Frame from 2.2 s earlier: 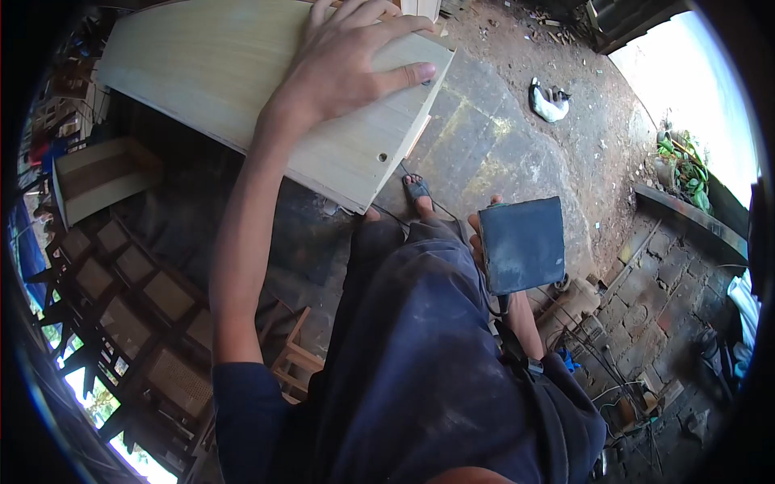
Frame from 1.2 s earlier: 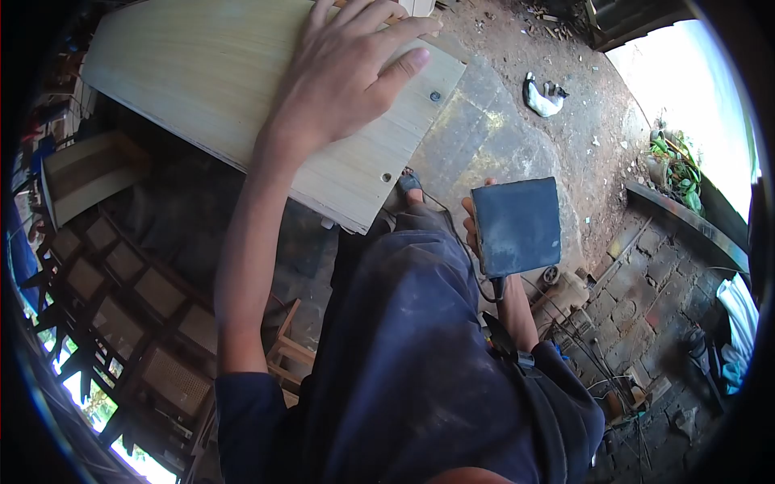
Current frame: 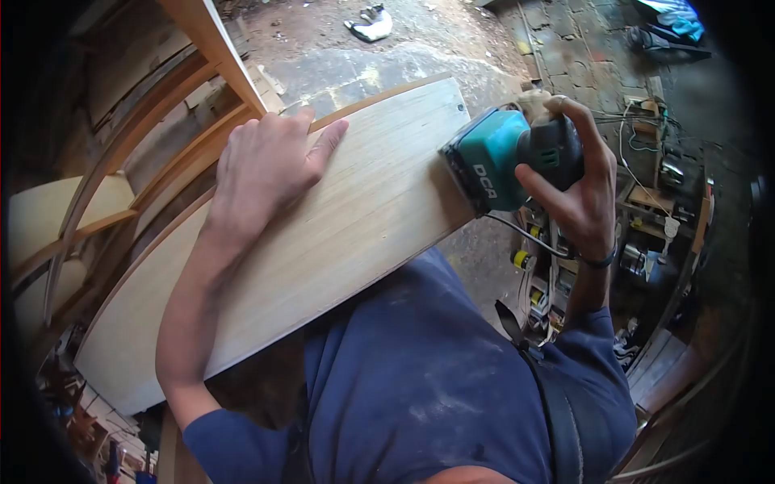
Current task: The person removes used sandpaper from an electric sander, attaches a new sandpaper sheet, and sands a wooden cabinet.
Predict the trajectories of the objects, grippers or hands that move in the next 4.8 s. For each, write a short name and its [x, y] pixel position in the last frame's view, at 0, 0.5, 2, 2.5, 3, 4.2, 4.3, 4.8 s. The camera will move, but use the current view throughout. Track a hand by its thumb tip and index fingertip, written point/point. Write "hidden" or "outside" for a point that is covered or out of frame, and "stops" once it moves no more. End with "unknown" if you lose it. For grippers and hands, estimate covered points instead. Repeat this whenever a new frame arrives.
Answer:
teal electric palm sander: [509, 157] [498, 154] [498, 146] [498, 148] [517, 159] [517, 139] [512, 139] [504, 124]
left hand: [343, 126]/[300, 138] [360, 131]/[314, 141] [356, 131]/[309, 153] [356, 132]/[311, 153] [348, 127]/[306, 144] [356, 131]/[314, 141] [357, 131]/[315, 140] [349, 125]/[309, 143]
right hand: [530, 170]/[546, 111] [523, 170]/[536, 109] [521, 156]/[538, 97] [521, 158]/[537, 101] [539, 162]/[556, 113] [526, 135]/[551, 82] [527, 134]/[552, 81] [516, 121]/[536, 68]

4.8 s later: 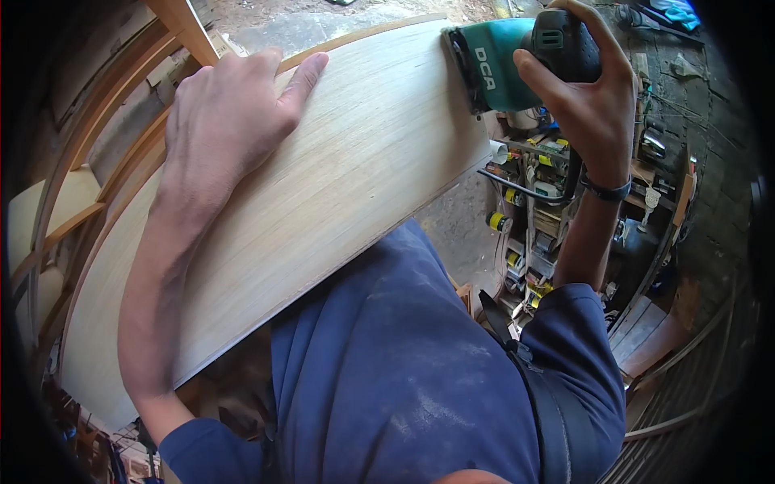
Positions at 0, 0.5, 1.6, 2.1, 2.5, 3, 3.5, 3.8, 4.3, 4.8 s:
teal electric palm sander: [515, 60] [514, 65] [532, 76] [528, 73] [538, 88] [551, 149] [536, 167] [534, 193] [535, 192] [476, 232]
left hand: [320, 62]/[269, 91] [320, 65]/[270, 94] [324, 70]/[275, 93] [324, 69]/[271, 103] [323, 65]/[269, 96] [329, 61]/[268, 83] [302, 65]/[257, 83] [224, 209]/[155, 191] [203, 228]/[149, 240] [178, 248]/[153, 234]
right hand: [531, 57]/[554, 4] [529, 57]/[556, 4] [545, 66]/[570, 27] [543, 61]/[570, 19] [549, 82]/[574, 44] [559, 157]/[599, 94] [554, 178]/[564, 100] [537, 199]/[541, 160] [532, 207]/[542, 165] [477, 239]/[469, 212]

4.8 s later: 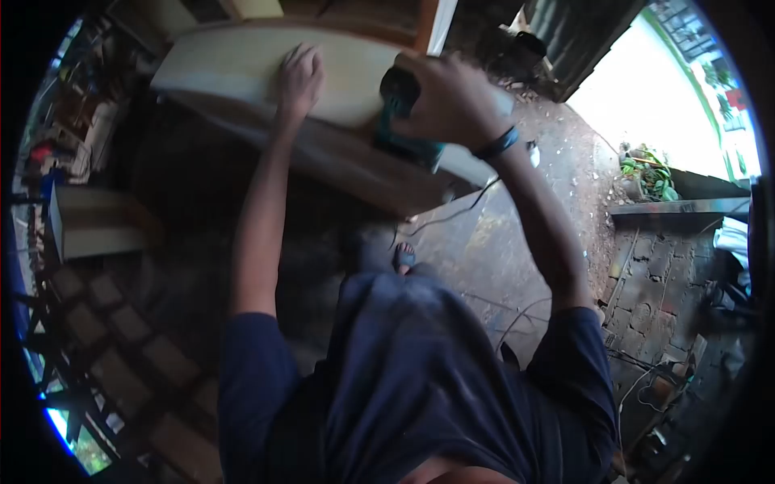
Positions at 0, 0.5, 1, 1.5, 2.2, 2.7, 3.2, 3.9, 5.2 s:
teal electric palm sander: [403, 113] [429, 121] [415, 112] [466, 153] [475, 134] [480, 134] [475, 82] [481, 82] [492, 87]
left hand: [316, 54]/[317, 46] [321, 56]/[322, 43] [314, 61]/[324, 47] [307, 67]/[316, 52] [294, 60]/[309, 40] [296, 68]/[310, 45] stops
right hand: [401, 115]/[403, 68] [429, 116]/[437, 66] [435, 120]/[445, 90] [469, 154]/[476, 121] [474, 117]/[484, 85] [480, 123]/[487, 84] [461, 65]/[466, 29] [478, 69]/[485, 39] [481, 65]/[485, 34]

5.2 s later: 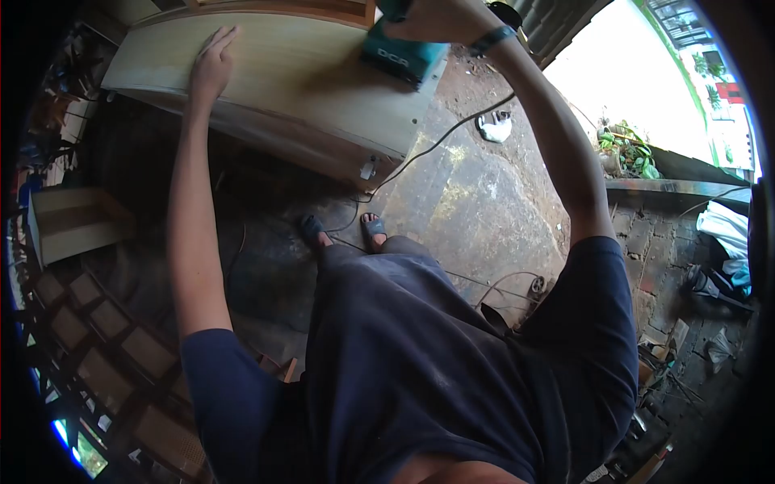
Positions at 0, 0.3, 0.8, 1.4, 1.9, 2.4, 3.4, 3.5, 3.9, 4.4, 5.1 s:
teal electric palm sander: [401, 42] [388, 36] [401, 34] [382, 41] [386, 37] [368, 49] [378, 66] [373, 64] [349, 73] [299, 73] [275, 115]
left hand: [221, 48]/[235, 25] [220, 46]/[235, 24] [219, 47]/[233, 25] [223, 42]/[238, 20] [221, 47]/[233, 26] [222, 48]/[235, 24] [226, 44]/[237, 25] [224, 43]/[236, 23] [223, 42]/[233, 25] [216, 40]/[215, 23] [211, 47]/[198, 35]
right hand: [382, 18]/outside [374, 15]/outside [380, 18]/outside [375, 20]/outside [358, 22]/outside [355, 31]/outside [371, 49]/[398, 17] [358, 36]/[384, 1] [341, 53]/[362, 10] [286, 57]/[302, 8] [275, 110]/[268, 61]

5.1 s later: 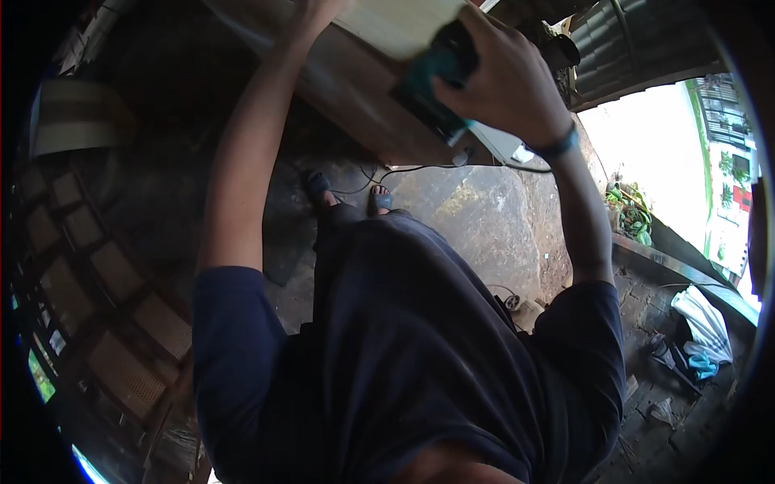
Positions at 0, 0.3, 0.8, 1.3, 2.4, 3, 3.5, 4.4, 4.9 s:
teal electric palm sander: [438, 80] [505, 139] [464, 92] [483, 67] hidden hidden [504, 106] [517, 110] [520, 98]
left hand: outside outside [317, 161]/[313, 151] [364, 253]/[357, 242] [302, 459]/[286, 462] [277, 401]/[255, 408] [311, 252]/[300, 242] [297, 103]/[302, 96] outside
right hand: [441, 75]/[457, 29] [511, 141]/[529, 90] [467, 77]/[469, 21] [479, 45]/[498, 11] [317, 412]/[304, 388] [450, 168]/[457, 127] [513, 99]/[526, 50] [532, 110]/[557, 56] [521, 82]/[550, 45]

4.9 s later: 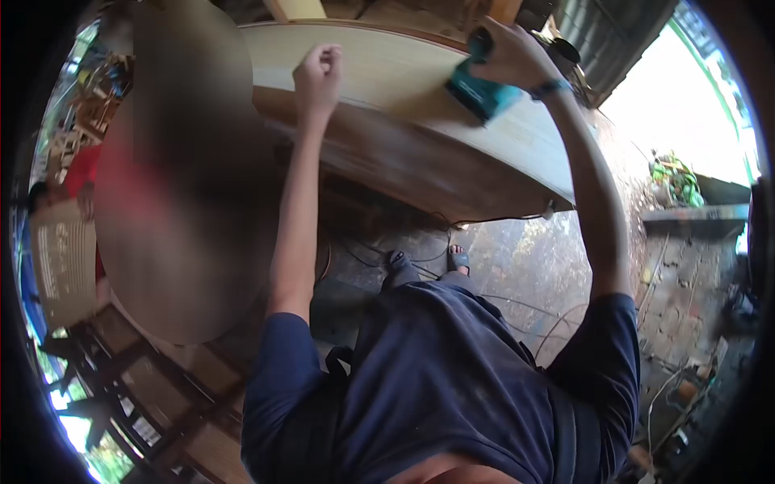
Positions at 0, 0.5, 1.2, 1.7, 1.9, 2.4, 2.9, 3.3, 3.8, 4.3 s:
teal electric palm sander: [483, 79] [483, 82] [450, 88] [466, 91] [487, 97] [484, 122] [288, 84] [263, 77] [383, 77] [314, 59]
left hand: [338, 49]/[336, 50] [329, 70]/[322, 65] [349, 75]/[344, 70] [333, 79]/[333, 71] [315, 74]/[314, 69] [308, 67]/[307, 63] [247, 71]/[242, 65] [248, 74]/[243, 67] [246, 76]/[239, 68] [256, 73]/[246, 63]
right hand: [475, 67]/[477, 29] [474, 68]/[481, 38] [437, 78]/[434, 41] [455, 78]/[448, 45] [487, 88]/[470, 45] [496, 122]/[491, 77] [290, 80]/[285, 48] [256, 73]/[258, 48] [387, 74]/[387, 40] [315, 56]/[318, 31]

